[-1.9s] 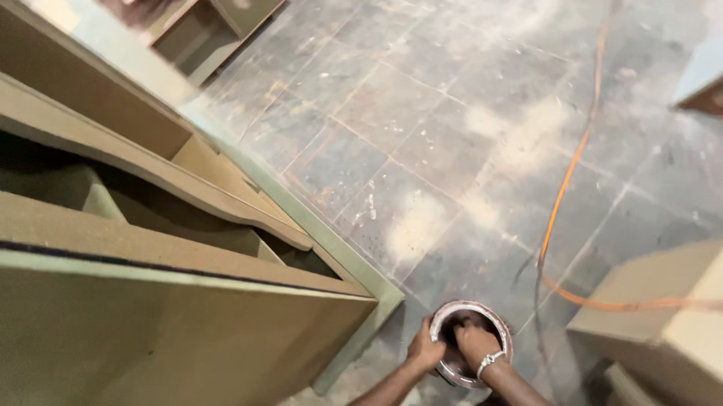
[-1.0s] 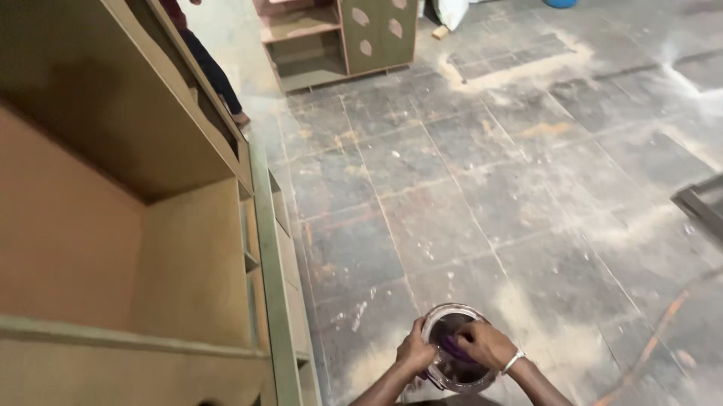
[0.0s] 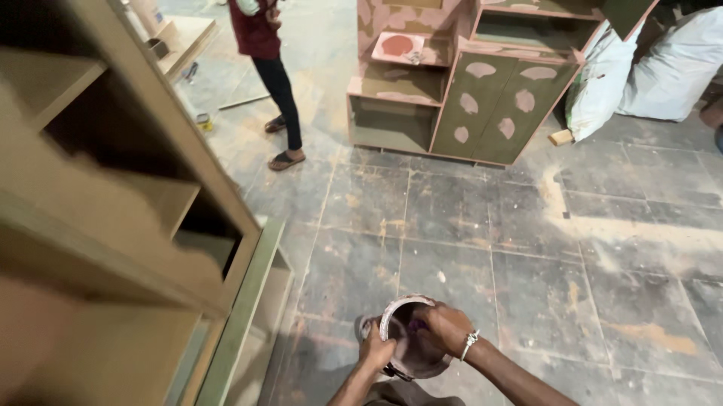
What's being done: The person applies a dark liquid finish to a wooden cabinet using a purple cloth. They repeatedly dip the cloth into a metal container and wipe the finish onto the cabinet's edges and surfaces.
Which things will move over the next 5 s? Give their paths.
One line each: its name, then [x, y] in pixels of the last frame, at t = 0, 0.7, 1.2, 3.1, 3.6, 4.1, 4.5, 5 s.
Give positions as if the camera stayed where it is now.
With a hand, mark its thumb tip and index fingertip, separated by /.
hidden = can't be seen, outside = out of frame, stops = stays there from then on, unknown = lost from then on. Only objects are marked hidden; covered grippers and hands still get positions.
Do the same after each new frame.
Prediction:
round metal container: [417, 337] [374, 158] [335, 118] hidden hidden [225, 80] [269, 89] [288, 130]
purple cloth: [419, 326] [381, 156] [334, 115] outside outside outside outside [223, 111]
left hand: [392, 338]/[377, 311] [361, 183]/[347, 177] [335, 156]/[313, 159] unknown
right hand: [423, 333]/[417, 320] [385, 151]/[372, 151] [336, 118]/[331, 122] outside outside outside outside [290, 163]/[291, 168]

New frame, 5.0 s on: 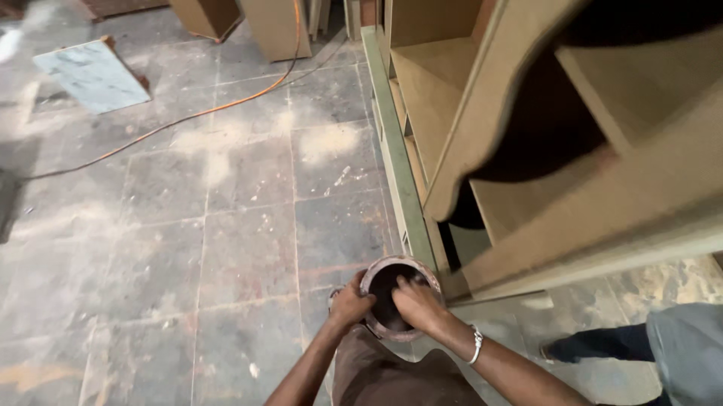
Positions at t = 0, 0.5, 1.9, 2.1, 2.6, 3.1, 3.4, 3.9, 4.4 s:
round metal container: [398, 298] [365, 197] [430, 108] [432, 104] [438, 108] [438, 108] [438, 108] [438, 108] hidden
purple cloth: [440, 208] [369, 216] [425, 162] [422, 160] [407, 137] [487, 190] [685, 172] hidden hidden
left hand: [373, 298]/[364, 270] [356, 208]/[360, 189] [426, 120]/[428, 118] [427, 114]/[422, 118] [392, 135]/[399, 143] [456, 188]/[472, 200] [483, 207]/[499, 220] outside outside
right hand: [405, 303]/[400, 297] [371, 217]/[366, 201] [433, 164]/[438, 163] [427, 163]/[430, 159] [418, 139]/[417, 126] [495, 204]/[493, 172] [717, 191]/outside unknown

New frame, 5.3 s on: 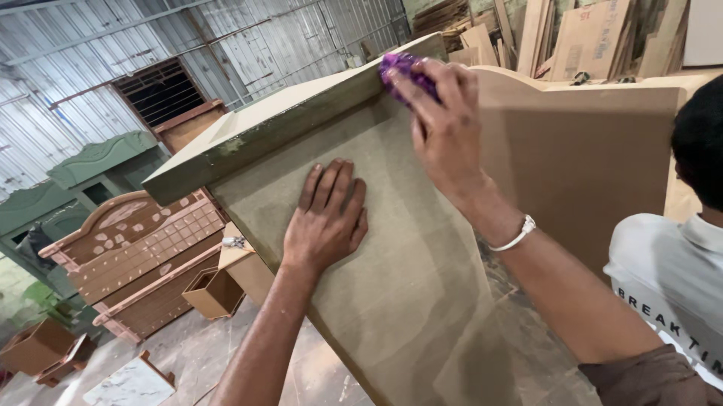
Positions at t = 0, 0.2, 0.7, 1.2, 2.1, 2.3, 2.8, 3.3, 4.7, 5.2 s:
purple cloth: [407, 77] [464, 53] [410, 110] [435, 88] [375, 117] [264, 173] [422, 114] [213, 217] [411, 102] [268, 175]
left hand: [361, 210]/[358, 182] [362, 211]/[358, 183] [360, 213]/[359, 189] [358, 215]/[356, 193] [363, 274]/[362, 247] [377, 276]/[373, 250] [370, 276]/[367, 246] [396, 268]/[399, 243] [337, 252]/[336, 229] [347, 270]/[338, 250]
right hand: [416, 109]/[394, 75] [469, 79]/[458, 35] [409, 110]/[427, 95] [444, 65]/[452, 63] [387, 136]/[375, 104] [275, 194]/[254, 175] [418, 116]/[421, 93] [208, 225]/[215, 197] [413, 97]/[435, 79] [271, 204]/[247, 181]

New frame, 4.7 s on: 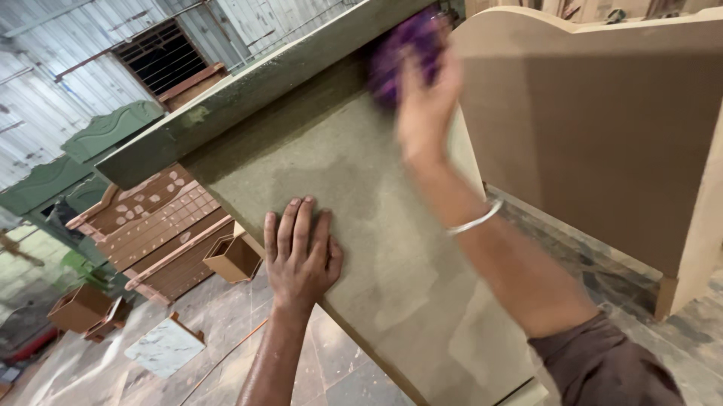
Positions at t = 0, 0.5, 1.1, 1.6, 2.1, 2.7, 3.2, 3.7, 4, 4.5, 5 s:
purple cloth: [404, 56] [236, 154] [203, 218] [186, 203] [232, 146] [409, 43] [146, 142] [432, 6] [192, 100] [314, 352] [346, 389]
left hand: [327, 235]/[324, 210] [340, 253]/[329, 231] [328, 291]/[324, 270] [297, 326]/[296, 292] [312, 297]/[317, 277] [305, 258]/[306, 236] [327, 255]/[316, 231] [314, 253]/[313, 229] [338, 263]/[335, 238] [283, 391]/[289, 391] [293, 383]/[302, 389]
right hand: [405, 50]/[433, 24] [244, 188]/[212, 163] [210, 219]/[201, 181] [191, 214]/[193, 175] [271, 158]/[235, 142] [406, 23]/[411, 6] [181, 189]/[126, 170] [430, 14]/outside [218, 150]/[163, 121] [316, 352]/[315, 330] [351, 385]/[353, 375]

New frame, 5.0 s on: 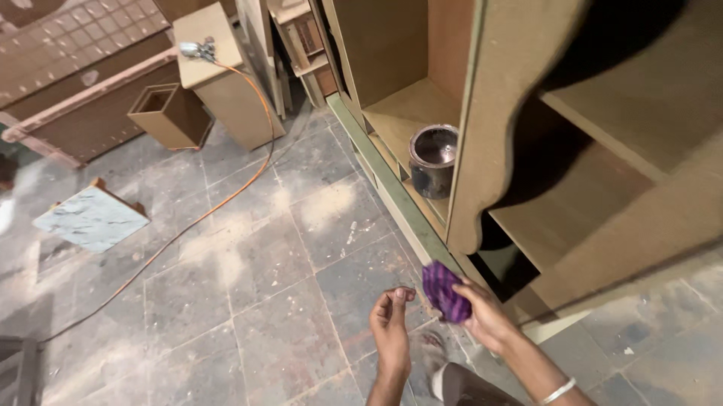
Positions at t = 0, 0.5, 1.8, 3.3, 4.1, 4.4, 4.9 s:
purple cloth: [446, 292] [413, 180] [413, 200] outside outside outside outside
left hand: [401, 293]/[411, 298] [357, 228]/[364, 244] [389, 156]/[391, 165] [554, 297]/[555, 306] outside outside outside
right hand: [459, 288]/[448, 276] [416, 186]/[418, 173] [416, 205]/[421, 199] outside outside outside outside

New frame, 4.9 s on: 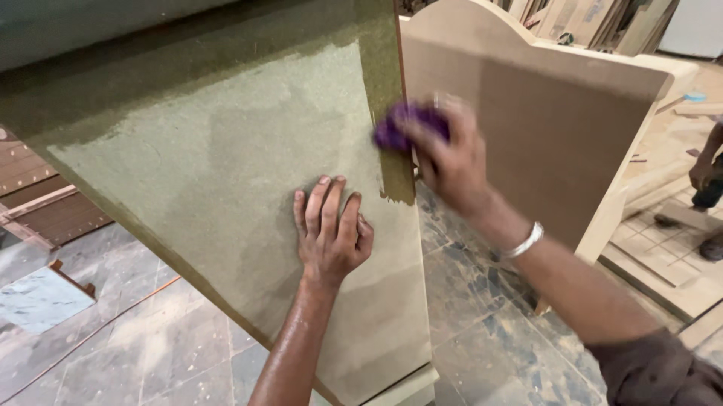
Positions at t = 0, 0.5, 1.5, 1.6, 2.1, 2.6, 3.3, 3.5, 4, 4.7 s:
purple cloth: [408, 129] [418, 259] [450, 254] [460, 208] [448, 335] [466, 311] [450, 343] [440, 358] [431, 374] [468, 349]
left hand: [355, 214]/[354, 194] [356, 219]/[361, 199] [398, 259]/[416, 241] [410, 275]/[428, 259] [438, 314]/[458, 302] [457, 343]/[481, 336] [469, 350]/[480, 344] [462, 354]/[476, 346] [459, 367]/[473, 364] [462, 382]/[478, 370]
right hand: [410, 133]/[394, 116] [425, 274]/[409, 259] [448, 267]/[451, 256] [465, 229]/[466, 214] [439, 344]/[458, 328] [450, 335]/[472, 318] [437, 358]/[458, 344] [431, 369]/[449, 357] [425, 376]/[435, 365] [467, 359]/[471, 351]

